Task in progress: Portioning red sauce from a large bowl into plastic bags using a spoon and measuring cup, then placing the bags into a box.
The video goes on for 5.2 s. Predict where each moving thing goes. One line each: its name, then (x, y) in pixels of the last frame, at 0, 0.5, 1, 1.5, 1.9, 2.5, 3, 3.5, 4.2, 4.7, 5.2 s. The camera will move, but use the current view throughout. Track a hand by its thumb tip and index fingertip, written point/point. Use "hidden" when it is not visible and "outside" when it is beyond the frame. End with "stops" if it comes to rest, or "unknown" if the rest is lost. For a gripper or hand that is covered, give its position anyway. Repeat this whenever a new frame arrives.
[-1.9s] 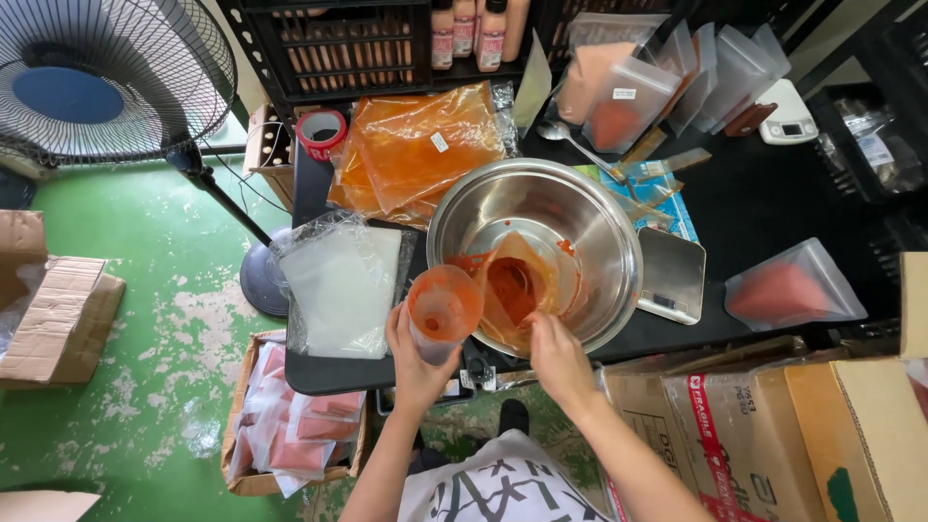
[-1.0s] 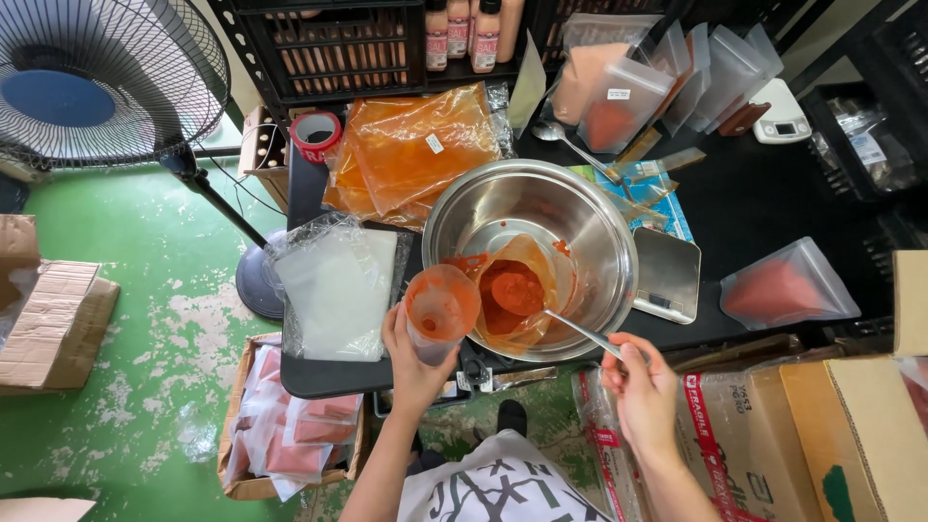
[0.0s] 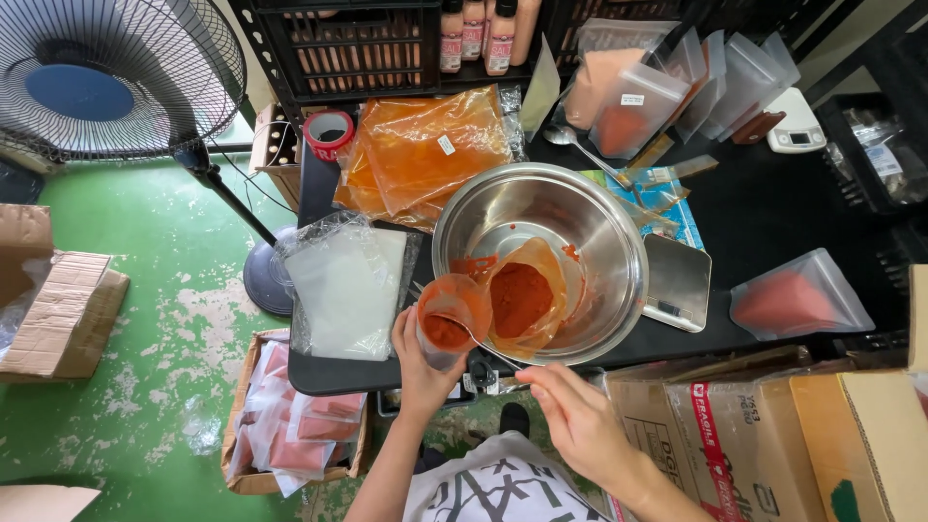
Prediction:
orange-stained plastic funnel: (454, 312) (468, 352) (680, 348) (748, 221) (770, 218) (769, 208) (767, 221) (767, 221) (767, 221) (767, 221) (774, 215)
long metal spoon: (486, 348) (518, 369) (806, 363) (902, 251) (881, 241) outside (592, 291) (514, 318) (609, 316) (856, 268) (860, 241)
translucent zip pouch with red powder: (439, 352) (445, 389) (617, 381) (681, 253) (703, 265) (700, 257) (692, 257) (692, 257) (692, 257) (692, 257) (711, 258)
left hand: (467, 353)/(418, 307) (480, 382)/(447, 332) (680, 384)/(677, 328) (738, 267)/(715, 201) (781, 254)/(780, 159) (788, 244)/(776, 156) (580, 220)/(550, 145) (480, 264)/(444, 213) (544, 240)/(527, 185) (709, 225)/(716, 209) (756, 241)/(748, 228)
right hand: (537, 391)/(519, 373) (576, 413)/(558, 399) (890, 417)/(862, 393) outside/(919, 275) (901, 258)/(882, 247) outside (640, 305)/(621, 298) (525, 330)/(514, 323) (681, 346)/(662, 330) outside/(920, 295) (888, 267)/(866, 256)

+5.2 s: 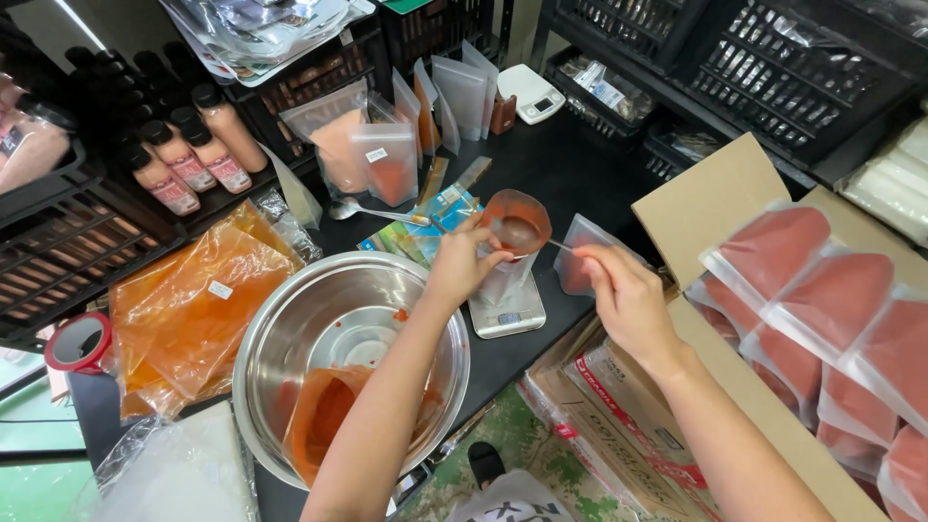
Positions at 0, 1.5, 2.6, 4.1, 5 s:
orange-stained plastic funnel: (515, 225) (308, 379) (334, 348) stops
long metal spoon: (558, 245) (440, 377) (365, 441) (330, 423) (399, 436)
translucent zip pouch with red powder: (503, 276) (485, 283) stops
open orange bag of red powder: (326, 421) (326, 421) (326, 421) (340, 425) (344, 430)
left hand: (511, 258)/(499, 250) (288, 398)/(281, 387) (247, 437)/(248, 424) (288, 477)/(286, 450) (295, 462)/(297, 444)
right hand: (588, 258)/(570, 255) (439, 395)/(433, 378) (365, 460)/(371, 448) (345, 418)/(338, 418) (458, 430)/(446, 431)

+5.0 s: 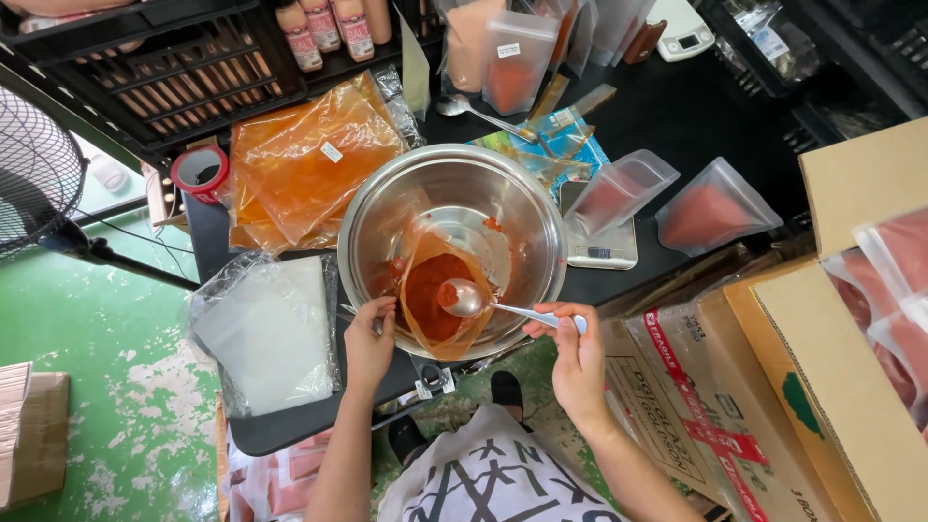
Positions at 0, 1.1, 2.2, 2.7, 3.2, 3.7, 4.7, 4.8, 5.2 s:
long metal spoon: (510, 309) (749, 172) (483, 301) hidden hidden hidden hidden hidden hidden
translucent zip pouch with red powder: (619, 193) (619, 193) (619, 193) (619, 193) (610, 186) (642, 151) (640, 205) (643, 207) (779, 207)
translucent zip pouch with red powder: (712, 210) (712, 210) (712, 210) (712, 210) (712, 210) (712, 210) (689, 206) (685, 202) (882, 219)
open orange bag of red powder: (441, 299) (445, 290) (444, 280) stops
left hand: (390, 315)/(395, 300) (391, 312)/(398, 298) (391, 311)/(388, 288) (569, 170)/(575, 159) (603, 173)/(604, 175) (631, 124)/(634, 124) (618, 169)/(617, 169) (615, 170)/(616, 170) (770, 139)/(771, 143)
right hand: (570, 317)/(557, 315) (841, 177)/(837, 174) (506, 306)/(503, 304) (617, 172)/(633, 118) (612, 173)/(613, 173) (658, 136)/(662, 132) (714, 215)/(726, 210) (724, 212)/(722, 212) outside

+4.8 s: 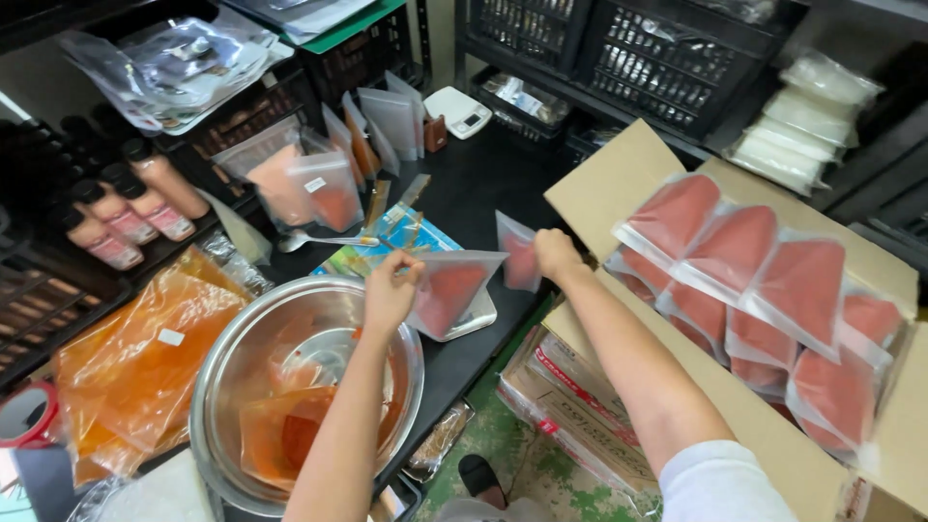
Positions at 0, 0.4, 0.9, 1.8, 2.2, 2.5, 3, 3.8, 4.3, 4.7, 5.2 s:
translucent zip pouch with red powder: (452, 290) (513, 270) (803, 257) (760, 297) (705, 245) (709, 236) (703, 249) (703, 249) hidden hidden hidden
translucent zip pouch with red powder: (519, 252) (615, 236) (853, 323) (867, 337) (867, 337) (867, 337) (867, 337) (867, 337) hidden hidden hidden
left hand: (420, 267)/(420, 268) (486, 221)/(485, 225) (745, 153)/(741, 191) (727, 308)/(757, 268) (690, 250)/(674, 213) (680, 233)/(667, 219) (573, 300)/(571, 280) (618, 315)/(632, 274) (118, 519)/(107, 508) outside outside
right hand: (543, 254)/(542, 254) (701, 248)/(679, 230) (890, 386)/(859, 385) (832, 299)/(857, 274) (664, 337)/(684, 280) (653, 289)/(665, 261) (599, 273)/(620, 249) (597, 339)/(612, 281) outside/(192, 512) outside outside

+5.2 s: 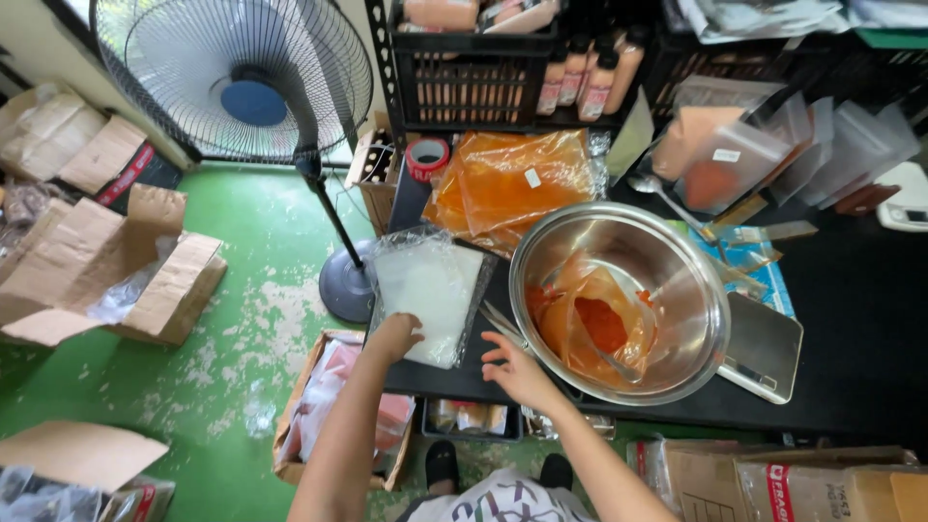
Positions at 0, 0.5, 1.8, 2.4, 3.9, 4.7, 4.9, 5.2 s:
empty translucent zip pouch: (428, 297) (422, 289) (464, 305) (447, 291) (491, 313) (472, 338) (486, 330) (509, 324)
left hand: (421, 333)/(419, 325) (423, 313)/(424, 314) (455, 334)/(458, 325) (470, 300)/(464, 299) (424, 313)/(433, 317) (483, 352)/(480, 305) (492, 338)/(479, 295) (528, 351)/(487, 285)
right hand: (485, 370)/(484, 334) (470, 347)/(469, 325) (466, 333)/(469, 336) (471, 312)/(468, 306) (519, 332)/(523, 298) (563, 285)/(560, 275) (611, 269)/(612, 254) (604, 277)/(602, 275)

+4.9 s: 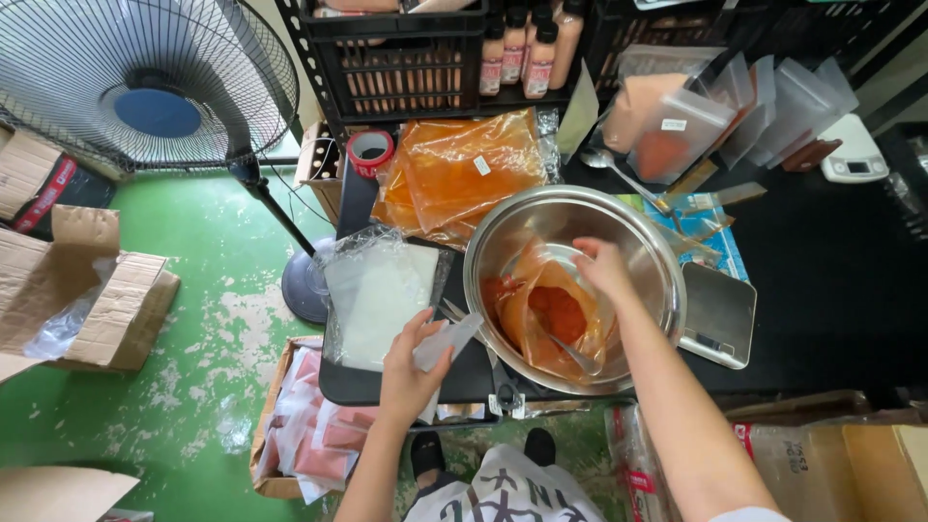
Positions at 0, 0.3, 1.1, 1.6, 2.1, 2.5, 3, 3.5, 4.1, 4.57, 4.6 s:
orange-stained plastic funnel: (534, 265) (533, 264) (525, 227) (479, 313) (475, 339) (473, 339) (467, 337) (469, 335) (476, 332) stops
empty translucent zip pouch: (444, 344) (466, 334) (470, 324) (472, 357) (467, 379) (467, 377) (462, 378) (463, 376) stops
left hand: (450, 352)/(431, 310) (488, 361)/(439, 297) (500, 348)/(437, 289) (503, 356)/(441, 306) (494, 370)/(440, 322) (491, 374)/(438, 326) (488, 373)/(432, 325) (490, 369)/(434, 323) stops
right hand: (570, 258)/(570, 242) (564, 266)/(563, 263) (565, 248)/(554, 241) (575, 367)/(593, 371) (563, 330)/(578, 334) (548, 328)/(540, 321) (550, 319)/(566, 320) (554, 307)/(572, 313) (559, 318)/(572, 321) (572, 308)/(580, 314) (568, 307)/(578, 313)

